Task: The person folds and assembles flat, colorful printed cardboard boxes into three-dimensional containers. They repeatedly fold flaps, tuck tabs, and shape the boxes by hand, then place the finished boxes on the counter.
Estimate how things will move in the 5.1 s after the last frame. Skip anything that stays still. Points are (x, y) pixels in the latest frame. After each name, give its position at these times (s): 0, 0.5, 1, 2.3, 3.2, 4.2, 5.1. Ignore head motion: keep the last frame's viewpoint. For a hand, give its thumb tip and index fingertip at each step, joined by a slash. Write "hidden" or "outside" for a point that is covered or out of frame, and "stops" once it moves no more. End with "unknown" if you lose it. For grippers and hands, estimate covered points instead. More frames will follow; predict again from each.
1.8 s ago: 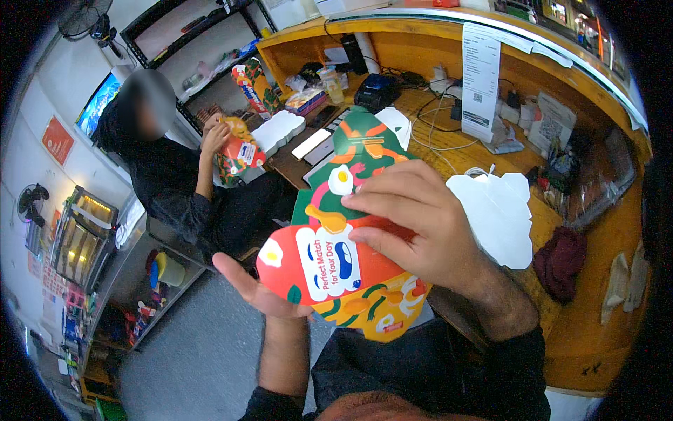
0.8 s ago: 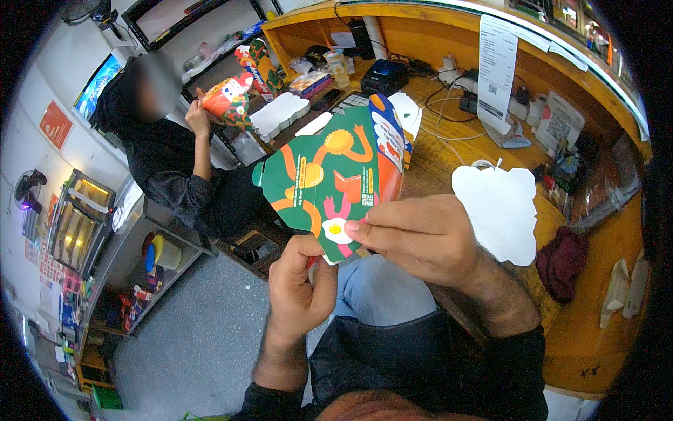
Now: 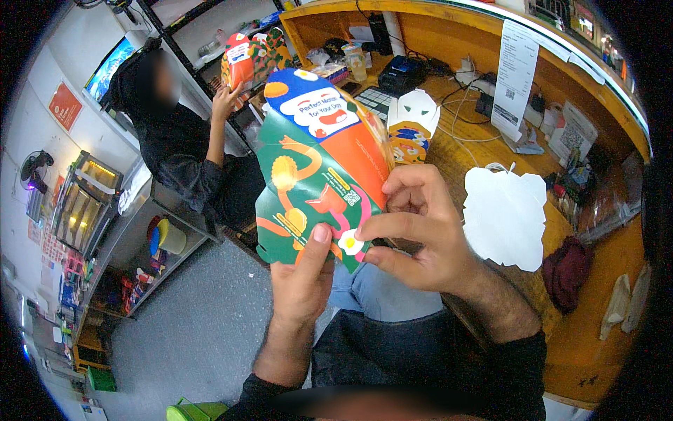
colorful printed cardboard box: (321, 168) (309, 164) (298, 162) (304, 163) (246, 177) (318, 161) (358, 203)
left hand: (320, 227)/(308, 192) (320, 232)/(312, 201) (326, 237)/(314, 203) (336, 231)/(322, 206) (339, 236)/(334, 219) (339, 218)/(349, 194) (333, 281)/(345, 221)
right hand: (366, 257)/(365, 235) (371, 246)/(383, 233) (378, 240)/(390, 238) (372, 237)/(386, 213) (355, 240)/(354, 230) (365, 211)/(365, 219) (367, 224)/(367, 170)

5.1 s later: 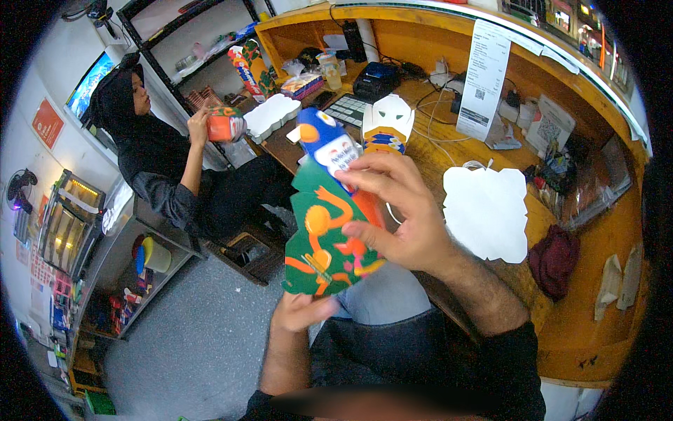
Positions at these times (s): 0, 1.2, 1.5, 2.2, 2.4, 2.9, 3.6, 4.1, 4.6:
colorful printed cardboard box: (336, 210) (334, 240) (341, 265) (334, 266) (334, 266) (326, 269) (325, 273) (318, 245) (300, 229)
left hand: (317, 288)/(326, 229) (330, 249)/(335, 244) (343, 268)/(338, 241) (338, 272)/(340, 251) (338, 275)/(341, 249) (338, 285)/(337, 249) (324, 270)/(318, 232) (336, 263)/(320, 224) (331, 265)/(314, 233)
right hand: (347, 230)/(343, 177) (346, 250)/(328, 222) (349, 242)/(333, 224) (357, 257)/(348, 244) (358, 259)/(347, 246) (363, 265)/(347, 250) (364, 266)/(342, 257) (346, 250)/(330, 224) (344, 258)/(326, 229)

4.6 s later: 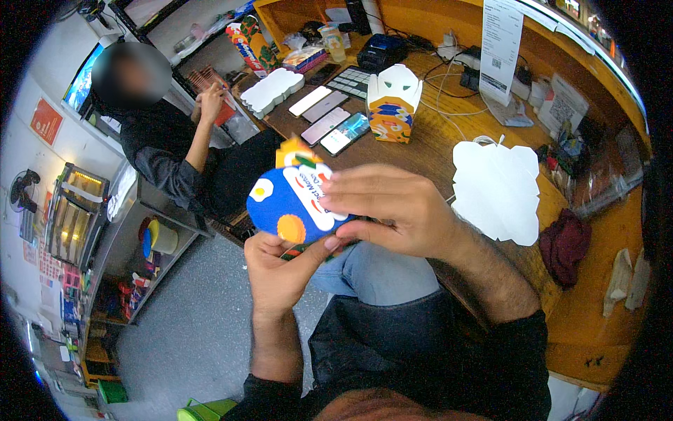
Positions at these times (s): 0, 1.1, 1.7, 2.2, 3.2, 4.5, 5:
colorful printed cardboard box: (300, 205) (321, 146) (323, 176) (311, 187) (309, 191) (325, 206) (331, 203)
left hand: (333, 244)/(315, 209) (347, 240)/(359, 219) (338, 212)/(313, 169) (331, 234)/(326, 198) (317, 248)/(321, 235) (331, 252)/(311, 209) (326, 256)/(308, 224)
right hand: (347, 236)/(327, 204) (356, 249)/(366, 133) (327, 238)/(349, 141) (344, 228)/(324, 187) (344, 240)/(326, 215) (347, 252)/(337, 225) (354, 272)/(344, 135)

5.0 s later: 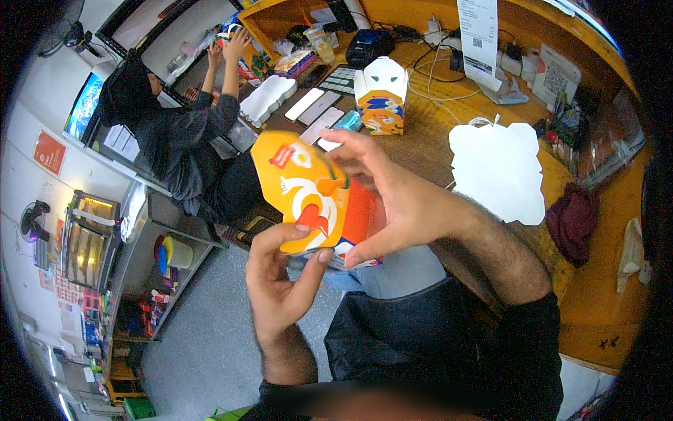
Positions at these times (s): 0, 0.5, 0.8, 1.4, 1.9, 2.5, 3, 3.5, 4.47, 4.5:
colorful printed cardboard box: (321, 202) (307, 217) (291, 204) (291, 209) (308, 212) (298, 208) (325, 233) (312, 219) (296, 230) (296, 230)
left hand: (323, 253)/(301, 224) (318, 241)/(278, 198) (319, 241)/(290, 204) (319, 243)/(324, 226) (322, 246)/(304, 221) (329, 244)/(325, 214) (316, 245)/(280, 209) (327, 239)/(300, 206) (319, 260)/(312, 249) (320, 260)/(313, 248)
right hand: (349, 267)/(325, 136) (337, 240)/(315, 218) (339, 238)/(326, 224) (346, 235)/(338, 223) (338, 244)/(324, 222) (348, 244)/(339, 227) (342, 231)/(331, 210) (340, 234)/(327, 216) (350, 247)/(345, 237) (350, 249)/(346, 239)

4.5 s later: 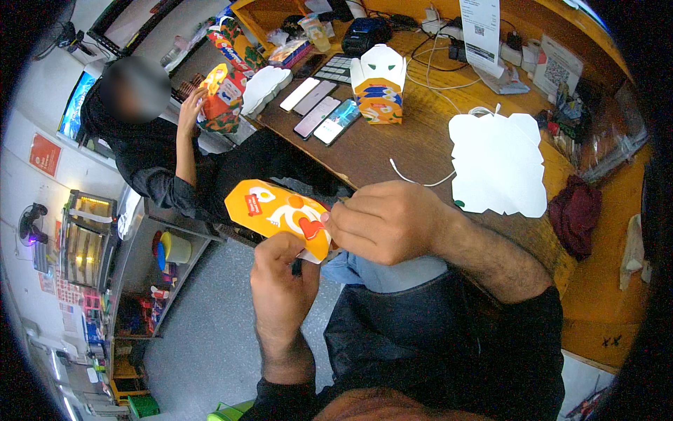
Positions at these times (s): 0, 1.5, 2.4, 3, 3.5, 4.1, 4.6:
colorful printed cardboard box: (291, 219) (283, 208) (279, 205) (279, 213) (290, 219) (293, 217) (285, 207)
left hand: (317, 250)/(309, 237) (198, 316)/(215, 218) (311, 238)/(292, 207) (311, 240)/(293, 212) (323, 246)/(302, 213) (324, 261)/(305, 215) (326, 236)/(303, 207)
right hand: (348, 238)/(343, 227) (336, 232)/(329, 217) (332, 235)/(335, 220) (339, 222)/(338, 210) (342, 224)/(339, 208) (340, 213)/(335, 192) (323, 214)/(356, 197)

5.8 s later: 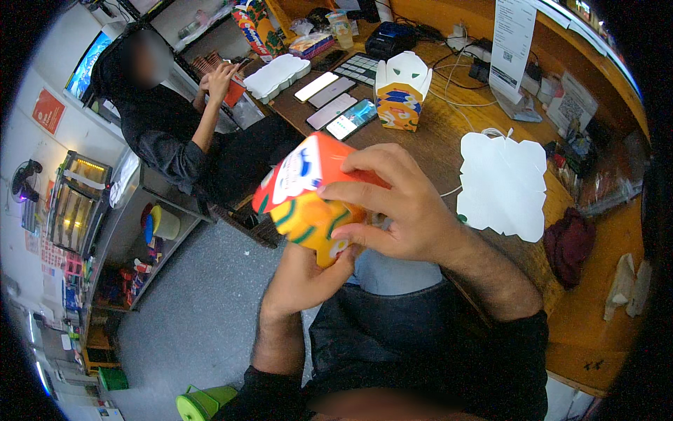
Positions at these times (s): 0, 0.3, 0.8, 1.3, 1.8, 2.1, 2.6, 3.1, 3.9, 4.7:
colorful printed cardboard box: (316, 198) (316, 201) (327, 207) (342, 243) (342, 248) (343, 260) (332, 264) (327, 265) (326, 251) (326, 244)
left hand: (350, 252)/(349, 213) (325, 228)/(318, 199) (341, 243)/(338, 217) (348, 240)/(344, 218) (345, 243)/(343, 221) (336, 253)/(339, 222) (319, 254)/(326, 232) (315, 262)/(323, 231) (318, 249)/(319, 220) (310, 236)/(320, 211)
right hand: (343, 236)/(330, 194) (345, 225)/(333, 191) (347, 232)/(331, 195) (345, 225)/(343, 212) (348, 230)/(325, 219) (352, 228)/(329, 221) (354, 244)/(332, 225) (358, 249)/(336, 233) (353, 243)/(342, 225) (363, 235)/(346, 220)

